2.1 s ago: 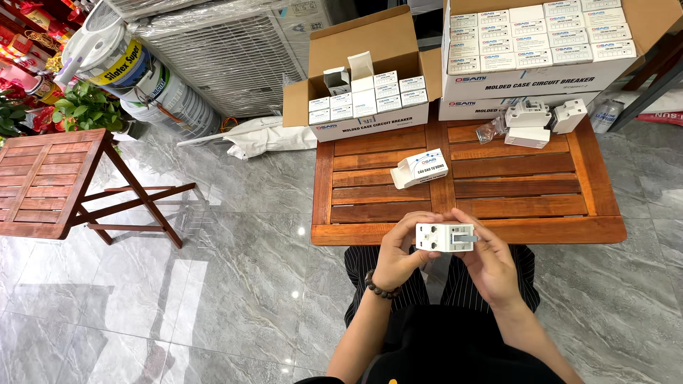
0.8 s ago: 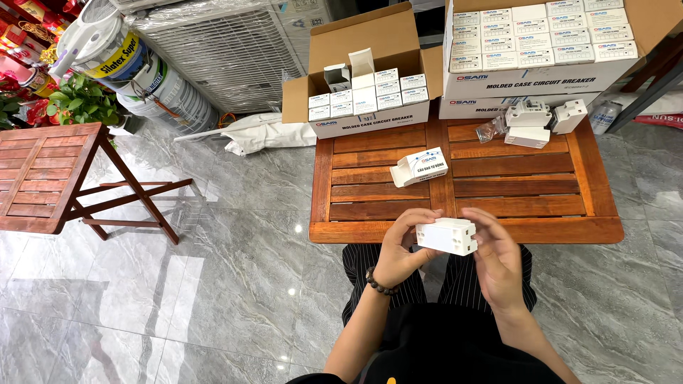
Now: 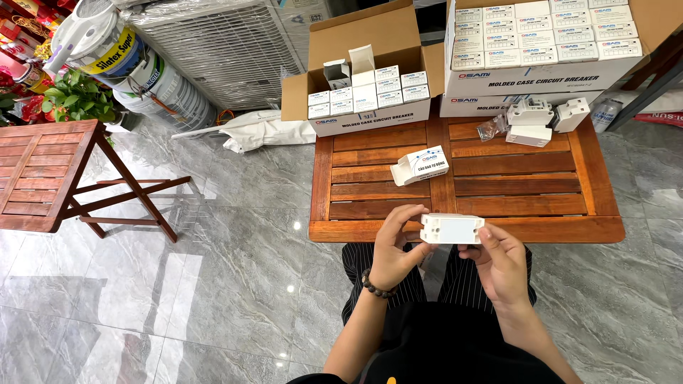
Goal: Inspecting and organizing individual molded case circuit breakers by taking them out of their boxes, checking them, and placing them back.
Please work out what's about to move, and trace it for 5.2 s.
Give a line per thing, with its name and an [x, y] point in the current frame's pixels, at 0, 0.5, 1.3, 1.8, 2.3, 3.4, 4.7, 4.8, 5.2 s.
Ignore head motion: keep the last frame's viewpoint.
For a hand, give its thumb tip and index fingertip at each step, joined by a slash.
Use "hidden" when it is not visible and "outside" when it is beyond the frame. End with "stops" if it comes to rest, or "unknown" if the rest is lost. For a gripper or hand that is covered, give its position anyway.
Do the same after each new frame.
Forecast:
white circuit breaker: [452, 229] [452, 233] [437, 230] [400, 226] [363, 223] [425, 200] [423, 209] [419, 209] [426, 190]
small white breaker box: [423, 164] [423, 164] [423, 164] [423, 164] [405, 166] [434, 211] [429, 204] [427, 203] [430, 193]
left hand: [436, 241]/[421, 208] [446, 248]/[438, 215] [422, 240]/[415, 203] [397, 248]/[387, 220] [362, 241]/[349, 217] [431, 211]/[419, 187] [429, 218]/[427, 204] [423, 220]/[422, 203] [413, 210]/[380, 183]
right hand: [483, 230]/[468, 222] [466, 233]/[449, 226] [465, 228]/[453, 220] [415, 210]/[411, 205] [401, 158]/[401, 156] [440, 210]/[446, 200] [435, 215]/[442, 203] [430, 221]/[438, 205] [425, 206]/[438, 196]

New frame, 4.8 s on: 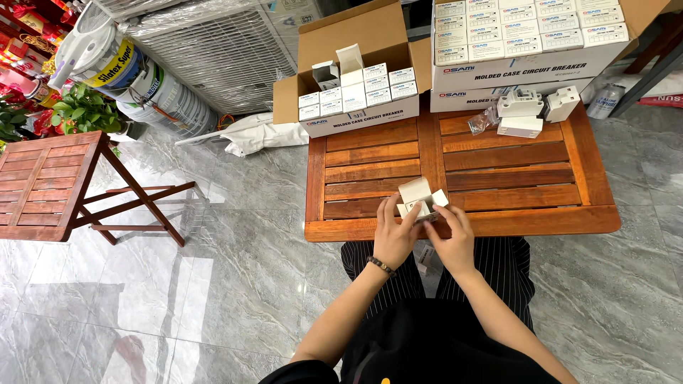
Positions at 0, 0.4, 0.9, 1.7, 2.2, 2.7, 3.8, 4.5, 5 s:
white circuit breaker: [414, 209] [421, 189] [432, 179] [422, 148] stops
small white breaker box: [422, 203] [425, 192] [437, 182] [427, 153] stops
small clear bag of screws: [480, 124] [480, 124] [480, 124] [480, 124] [469, 158] [458, 195] [428, 223] [437, 227] [449, 232]
left hand: [419, 220]/[417, 203] [408, 210]/[374, 184] [401, 209]/[384, 187] [404, 211]/[399, 194] [405, 214]/[405, 201] [407, 207]/[407, 198] [438, 226]/[437, 216] [435, 222]/[430, 225] [426, 227]/[428, 196]
right hand: [426, 221]/[433, 204] [422, 205]/[433, 195] [435, 196]/[449, 185] [467, 150]/[471, 136] [465, 139]/[466, 137] [469, 198]/[464, 189] [436, 235]/[436, 230] [437, 240]/[440, 221] [466, 220]/[464, 216]

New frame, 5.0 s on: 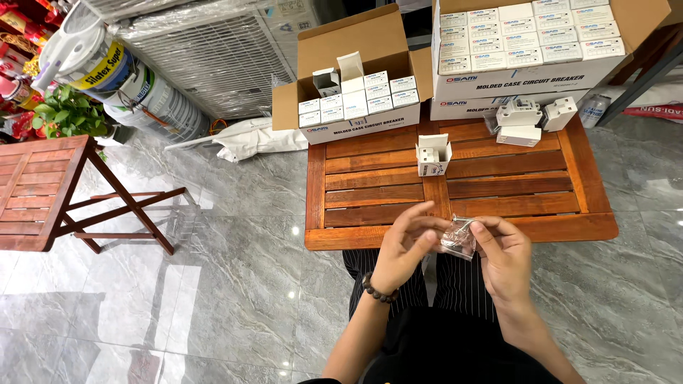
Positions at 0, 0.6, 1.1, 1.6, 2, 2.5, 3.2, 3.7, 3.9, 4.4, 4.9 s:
white circuit breaker: [428, 155] [428, 155] [428, 155] [428, 155] [421, 155] hidden hidden [421, 194] [421, 194] hidden hidden
small white breaker box: [432, 159] [432, 159] [432, 159] [432, 159] [427, 159] [425, 189] [429, 192] stops
small clear bag of screws: [458, 238] [455, 245] [445, 241] [426, 223] [419, 222] [426, 187] [428, 193] [433, 196] [435, 196] hidden hidden
left hand: [436, 233]/[437, 201] [447, 248]/[452, 227] [434, 231]/[438, 242] [417, 221]/[417, 216] [411, 222]/[410, 215] [419, 187]/[418, 180] [435, 204]/[440, 191] [443, 207]/[434, 198] [414, 207]/[393, 186] [410, 194]/[399, 176] [413, 197]/[421, 186]
right hand: [474, 225]/[471, 221] [463, 236]/[460, 229] [452, 237]/[446, 237] [450, 184]/[448, 194] [443, 159]/[440, 147] [443, 192]/[443, 176] [449, 204]/[447, 189] [449, 205]/[446, 188] [454, 203]/[456, 184] [435, 193]/[434, 190] [437, 196]/[438, 179]

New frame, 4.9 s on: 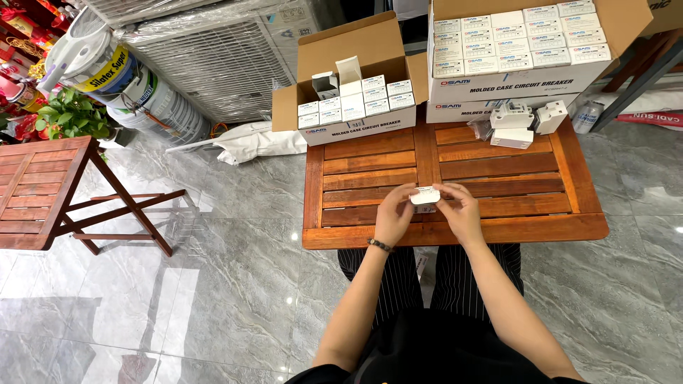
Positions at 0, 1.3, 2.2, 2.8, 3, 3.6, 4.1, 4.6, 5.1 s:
small white breaker box: [425, 198] [426, 197] [328, 87] [328, 87] [332, 89] [328, 94] stops
small white breaker box: [326, 85] [326, 85] [326, 85] [326, 85] [326, 85] [325, 80] [333, 81] [428, 137] [427, 126]
left hand: [411, 201]/[419, 190] [420, 207]/[418, 198] [321, 85]/[325, 65] [323, 86]/[329, 69] [331, 95]/[333, 85] [325, 78]/[321, 81] [328, 97]/[311, 75] [419, 143]/[416, 126] [420, 137]/[419, 112]
right hand: [435, 200]/[436, 183] [444, 190]/[435, 196] [440, 179]/[444, 171] [438, 180]/[443, 171] [438, 180]/[443, 171] [437, 179]/[441, 172] [438, 180]/[442, 174] stops

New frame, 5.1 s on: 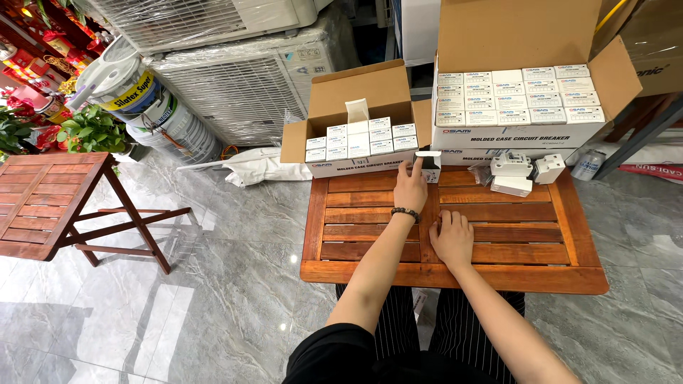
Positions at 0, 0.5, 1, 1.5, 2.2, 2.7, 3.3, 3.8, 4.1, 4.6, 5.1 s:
white circuit breaker: [511, 165] [511, 165] [511, 165] [511, 161] [461, 212] [454, 271] [447, 267] [443, 278] stops
left hand: [421, 177]/[421, 154] [415, 219]/[406, 188] [424, 255]/[421, 241] [425, 252]/[422, 239] [425, 255]/[423, 238] [447, 305]/[446, 238] [434, 285]/[424, 255] [438, 280]/[435, 265] [416, 277]/[436, 264] [448, 298]/[429, 267] [405, 272]/[430, 270]
right hand: [437, 221]/[441, 217] [437, 221]/[441, 215] [464, 204]/[480, 194] [491, 165]/[536, 165] [441, 237]/[478, 196] [453, 301]/[455, 238] [452, 287]/[460, 248] [441, 292]/[451, 267] stops

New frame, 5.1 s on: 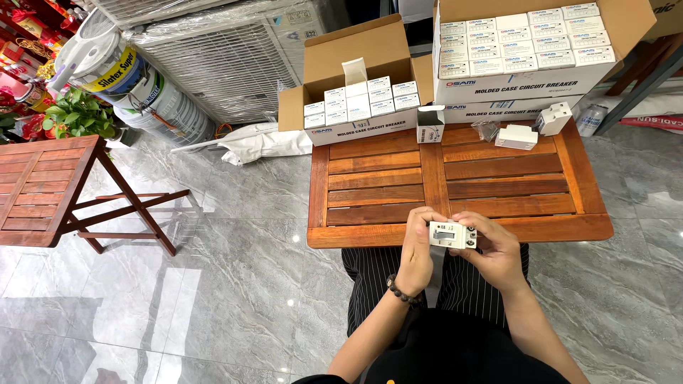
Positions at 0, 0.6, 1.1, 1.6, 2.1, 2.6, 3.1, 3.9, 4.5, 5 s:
white circuit breaker: [452, 235] [456, 225] [452, 231] [451, 233] [449, 218] [446, 218] [446, 223] [450, 231] [448, 231] [458, 228]
left hand: [418, 225]/[443, 223] [447, 246]/[428, 203] [426, 227]/[428, 221] [426, 223]/[433, 217] [434, 231]/[418, 200] [435, 235]/[414, 201] [454, 242]/[439, 207] [442, 245]/[438, 215] [457, 253]/[440, 211] [457, 247]/[454, 225]
right hand: [451, 246]/[460, 220] [468, 238]/[476, 208] [464, 244]/[463, 217] [477, 221]/[468, 217] [471, 235]/[468, 205] [473, 227]/[466, 206] [465, 233]/[443, 227] [476, 236]/[466, 223] [480, 229]/[460, 218] [459, 254]/[465, 202]

